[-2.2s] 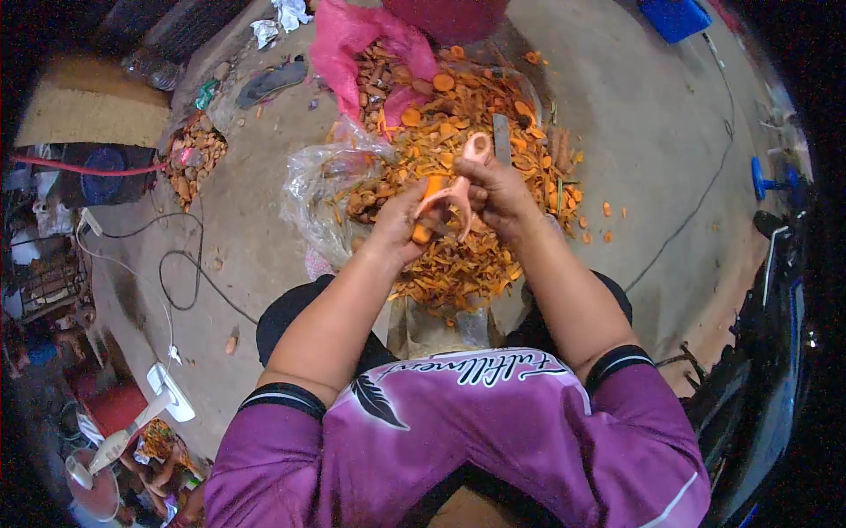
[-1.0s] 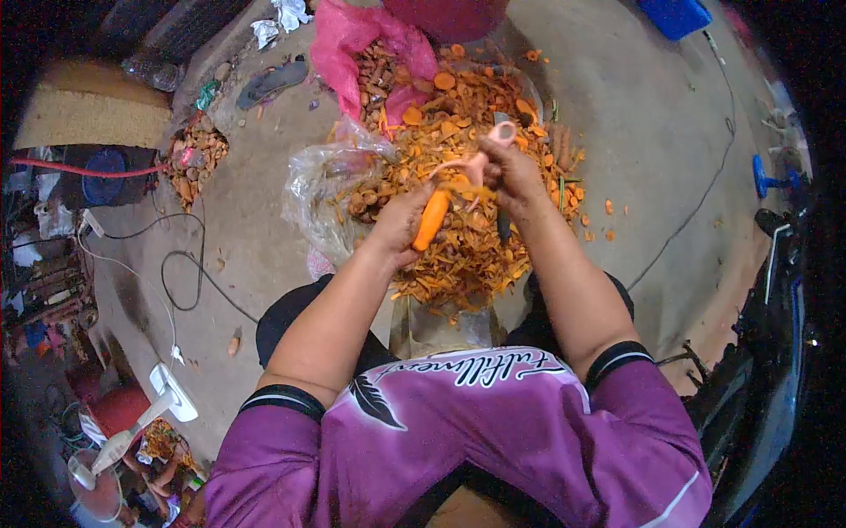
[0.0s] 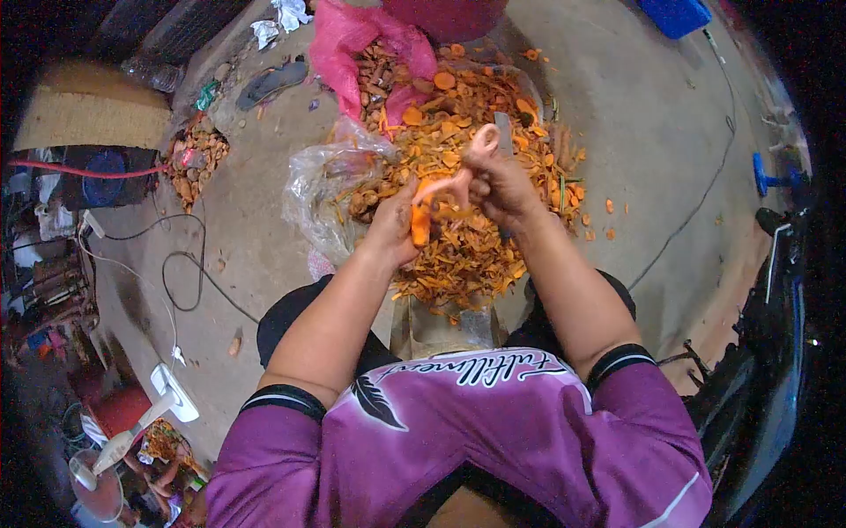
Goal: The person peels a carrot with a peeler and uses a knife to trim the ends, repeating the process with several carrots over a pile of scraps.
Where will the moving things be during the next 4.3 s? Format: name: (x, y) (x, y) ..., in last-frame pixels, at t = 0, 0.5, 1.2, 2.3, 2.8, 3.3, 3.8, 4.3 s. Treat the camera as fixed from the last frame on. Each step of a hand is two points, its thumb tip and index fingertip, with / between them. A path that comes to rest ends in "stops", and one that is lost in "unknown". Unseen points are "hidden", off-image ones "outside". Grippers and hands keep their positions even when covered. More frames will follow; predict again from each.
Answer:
pink Y-shaped peeler: (461, 180) (482, 161) (469, 168) (474, 167) (481, 156) (473, 154) (461, 163) (441, 155)
large knife with black handle: (504, 143) (504, 143) (504, 143) (504, 143) (504, 143) (504, 143) (504, 143) (488, 157)
slender carrot: (420, 218) (422, 211) (419, 216) (416, 190) (433, 203) (424, 195) (398, 193) (377, 181)
left hand: (414, 177)/(436, 186) (415, 181)/(434, 190) (414, 175)/(433, 183) (391, 165)/(401, 161) (435, 188)/(440, 186) (428, 216)/(425, 192) (400, 211)/(390, 193) (380, 192)/(384, 178)
right hand: (469, 154)/(472, 158) (493, 138)/(495, 144) (479, 144)/(480, 148) (482, 142)/(486, 147) (497, 131)/(498, 138) (482, 129)/(483, 133) (472, 154)/(473, 157) (494, 185)/(503, 180)

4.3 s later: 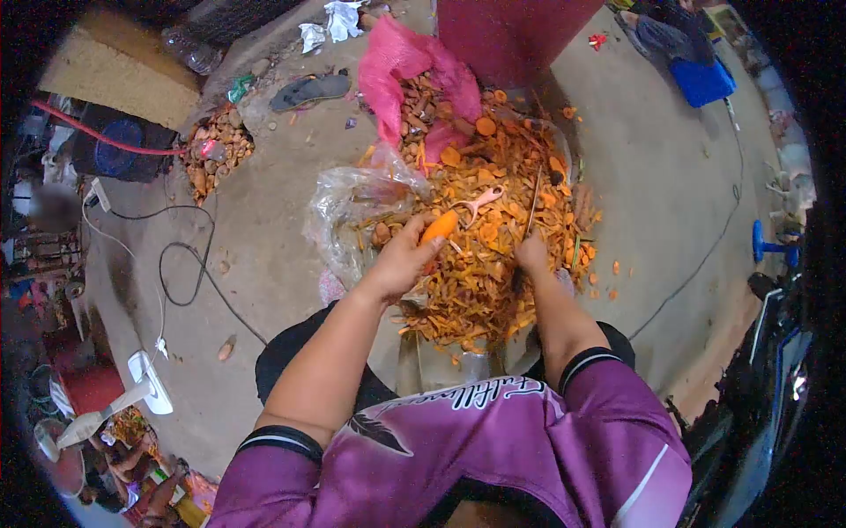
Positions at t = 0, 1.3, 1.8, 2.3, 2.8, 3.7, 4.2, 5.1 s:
large knife with black handle: (531, 218) (542, 250) (558, 226) (510, 235) (482, 241) (545, 221) (537, 221) (522, 194)
slender carrot: (439, 228) (487, 287) (479, 247) (460, 248) (475, 223) hidden hidden hidden
left hand: (442, 241)/(443, 226) (499, 276)/(501, 290) (483, 228)/(497, 232) (460, 209)/(479, 212) (424, 200)/(465, 199) (522, 114)/(513, 114) (389, 262)/(379, 265) (380, 244)/(376, 242)
right hand: (522, 239)/(531, 235) (505, 297)/(509, 275) (506, 245)/(509, 236) (480, 265)/(494, 248) (469, 267)/(474, 256) (531, 232)/(527, 234) (533, 240)/(540, 238) (483, 211)/(490, 204)

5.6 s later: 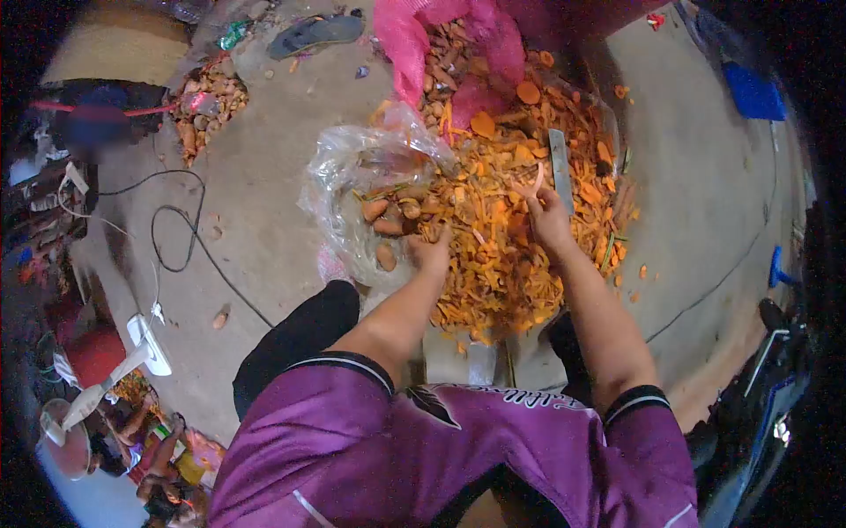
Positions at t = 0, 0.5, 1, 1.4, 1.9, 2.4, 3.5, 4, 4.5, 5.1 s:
pink Y-shaped peeler: (534, 187) (575, 232) (624, 293) (623, 275) (570, 303) (563, 312) (570, 301) (571, 306) (610, 256) (584, 285)
thick tapered carrot: (430, 232) (438, 238) (457, 250) (496, 240) (485, 258) (483, 250) (488, 258) (489, 256) (487, 261) (488, 268)
left hand: (443, 224)/(423, 228) (428, 225)/(401, 209) (469, 249)/(490, 261) (525, 228)/(547, 237) (501, 230)/(526, 245) (494, 229)/(522, 249) (505, 233)/(538, 253) (511, 232)/(536, 259) (516, 244)/(533, 267) (517, 232)/(540, 245)
right hand: (529, 199)/(536, 189) (587, 249)/(592, 235) (659, 291)/(654, 273) (665, 258)/(655, 246) (613, 268)/(601, 259) (606, 280)/(590, 268) (612, 264)/(599, 256) (616, 266)/(600, 261) (647, 239)/(638, 236) (626, 253)/(615, 250)

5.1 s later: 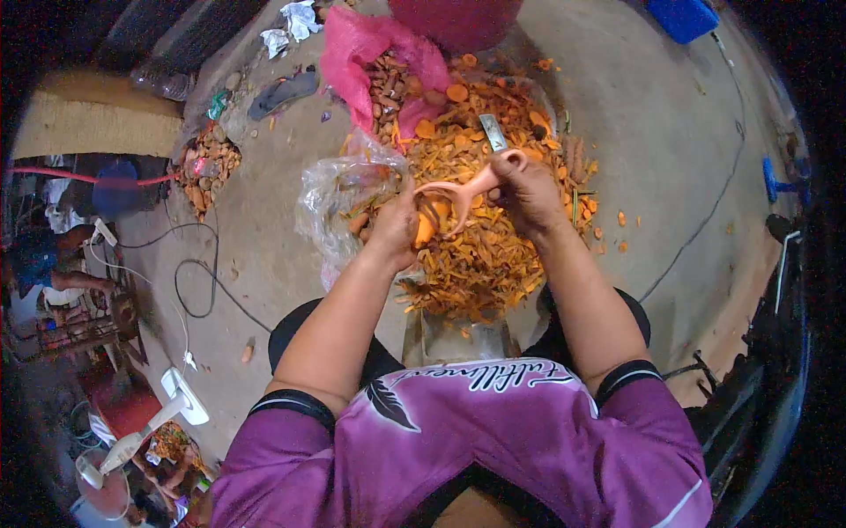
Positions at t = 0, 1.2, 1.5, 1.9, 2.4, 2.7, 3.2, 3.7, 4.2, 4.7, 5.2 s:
pink Y-shaped peeler: (469, 190) (495, 169) (500, 166) (486, 176) (457, 210) (505, 165) (493, 172) (461, 214) (468, 201) stops
left hand: (410, 172)/(440, 181) (409, 174)/(428, 188) (412, 176)/(438, 189) (405, 171)/(441, 189) (387, 179)/(443, 192) (399, 172)/(448, 198) (407, 173)/(448, 198) (414, 186)/(442, 196) (413, 184)/(442, 194) (423, 187)/(447, 195) (421, 185)/(441, 194)
right hand: (498, 158)/(495, 162) (525, 147)/(522, 153) (528, 147)/(521, 152) (518, 149)/(511, 152) (484, 174)/(481, 176) (529, 144)/(527, 149) (517, 151)/(517, 156) (485, 176)/(482, 181) (495, 166)/(491, 170) stops

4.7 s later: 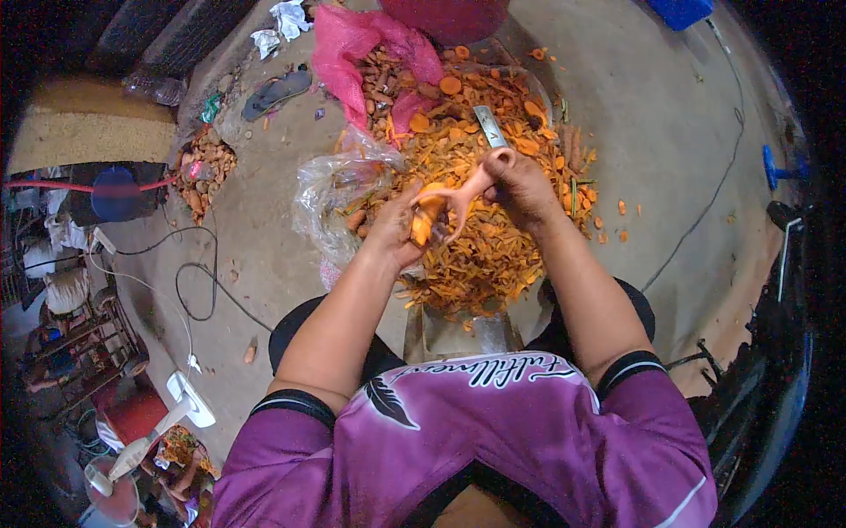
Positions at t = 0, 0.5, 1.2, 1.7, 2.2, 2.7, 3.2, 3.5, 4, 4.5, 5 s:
pink Y-shaped peeler: (465, 195) (461, 195) (479, 177) (476, 182) (476, 182) (494, 161) (489, 164) (499, 155) (462, 204) stops
large knife with black handle: (494, 135) (494, 135) (494, 135) (494, 135) (494, 135) (494, 135) (494, 135) (494, 135) (505, 156) (503, 150) (437, 171)
thick tapered carrot: (426, 215) (421, 214) (425, 213) (424, 215) (423, 215) (431, 214) (434, 212) (434, 202) (416, 199) (399, 195) (414, 180)
left hand: (416, 182)/(441, 188) (413, 180)/(435, 188) (418, 182)/(441, 189) (418, 179)/(441, 188) (414, 182)/(436, 187) (420, 178)/(448, 192) (429, 176)/(450, 194) (456, 201)/(454, 195) (432, 197)/(428, 198) (419, 198)/(407, 184) (412, 193)/(422, 163)
right hand: (490, 156)/(485, 163) (485, 160)/(484, 162) (503, 146)/(502, 149) (501, 152)/(498, 153) (499, 153)/(499, 154) (521, 137)/(521, 141) (518, 141)/(518, 145) (534, 133)/(532, 135) (517, 193)/(526, 186) (512, 172)/(519, 164) (487, 190)/(484, 180)

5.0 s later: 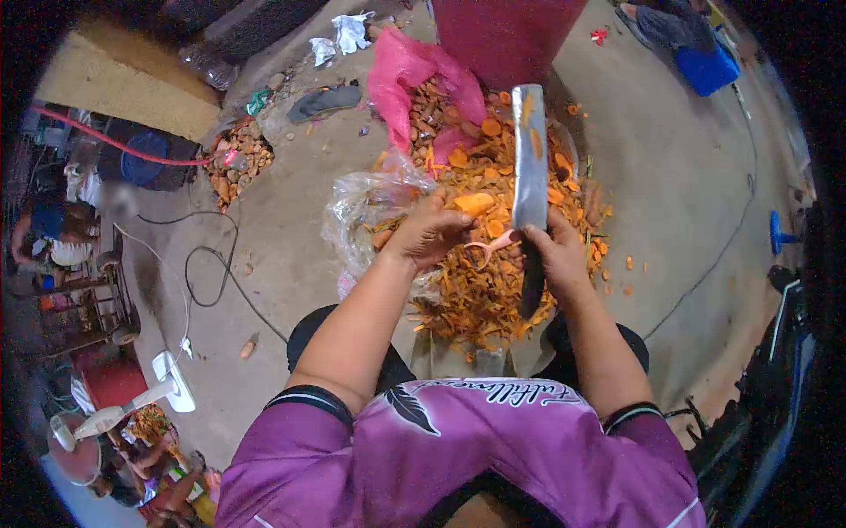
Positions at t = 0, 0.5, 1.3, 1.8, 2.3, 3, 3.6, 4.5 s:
large knife with black handle: (530, 195) (507, 185) (489, 205) (491, 207) (528, 201) (490, 214) (533, 231) (547, 233)
thick tapered carrot: (469, 206) (462, 211) (462, 228) (462, 223) (470, 227) (473, 257) (481, 179) hidden
short unpeeled carrot: hidden hidden hidden hidden hidden hidden (425, 277) (397, 275)
left hand: (469, 216)/(476, 193) (448, 170)/(481, 183) (452, 179)/(479, 193) (445, 172)/(482, 186) (465, 199)/(476, 210) (477, 229)/(491, 242) (469, 158)/(488, 164) (393, 254)/(396, 255)
right hand: (528, 224)/(525, 217) (498, 226)/(498, 220) (472, 250)/(490, 236) (483, 232)/(481, 243) (502, 241)/(515, 219) (486, 270)/(493, 245) (529, 217)/(522, 243) (551, 228)/(546, 248)

